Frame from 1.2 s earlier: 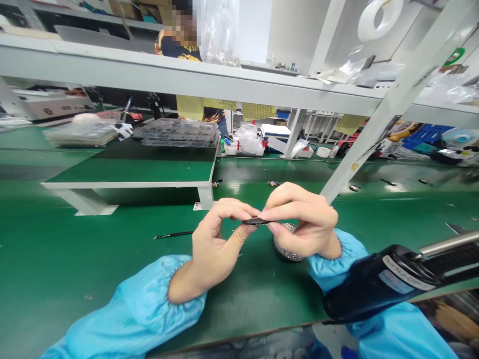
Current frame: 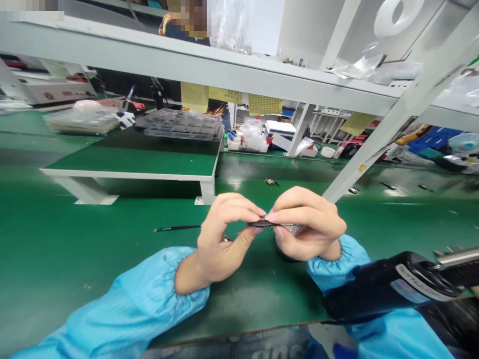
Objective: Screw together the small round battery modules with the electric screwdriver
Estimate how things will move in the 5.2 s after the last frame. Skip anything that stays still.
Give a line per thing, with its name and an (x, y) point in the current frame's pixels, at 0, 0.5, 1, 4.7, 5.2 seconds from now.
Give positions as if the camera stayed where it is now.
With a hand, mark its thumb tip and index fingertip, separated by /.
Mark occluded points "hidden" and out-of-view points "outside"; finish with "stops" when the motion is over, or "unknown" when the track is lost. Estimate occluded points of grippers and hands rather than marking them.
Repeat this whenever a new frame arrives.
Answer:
round black module with circuit board: (263, 223) (263, 223) (262, 209) (263, 250) (263, 250)
black electric screwdriver: (388, 286) (388, 286) (388, 286) (346, 227) (330, 202)
left hand: (262, 225)/(260, 221) (262, 226)/(261, 221) (261, 218)/(261, 201) (193, 186)/(185, 182) (211, 257)/(217, 239)
right hand: (275, 225)/(267, 222) (275, 224)/(268, 222) (272, 205)/(269, 201) (352, 247)/(307, 226) (336, 208)/(301, 197)

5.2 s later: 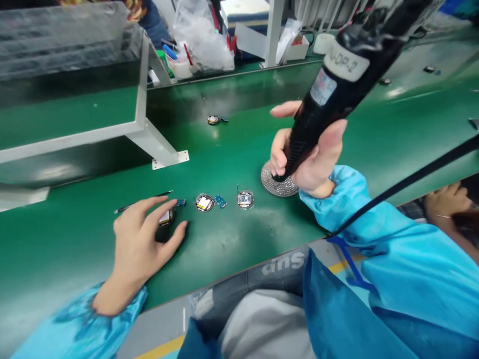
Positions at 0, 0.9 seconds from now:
black electric screwdriver: (329, 95) (316, 113)
left hand: (188, 222)/(185, 204) (250, 227)/(260, 207)
right hand: (340, 109)/(275, 111) (323, 128)/(272, 132)

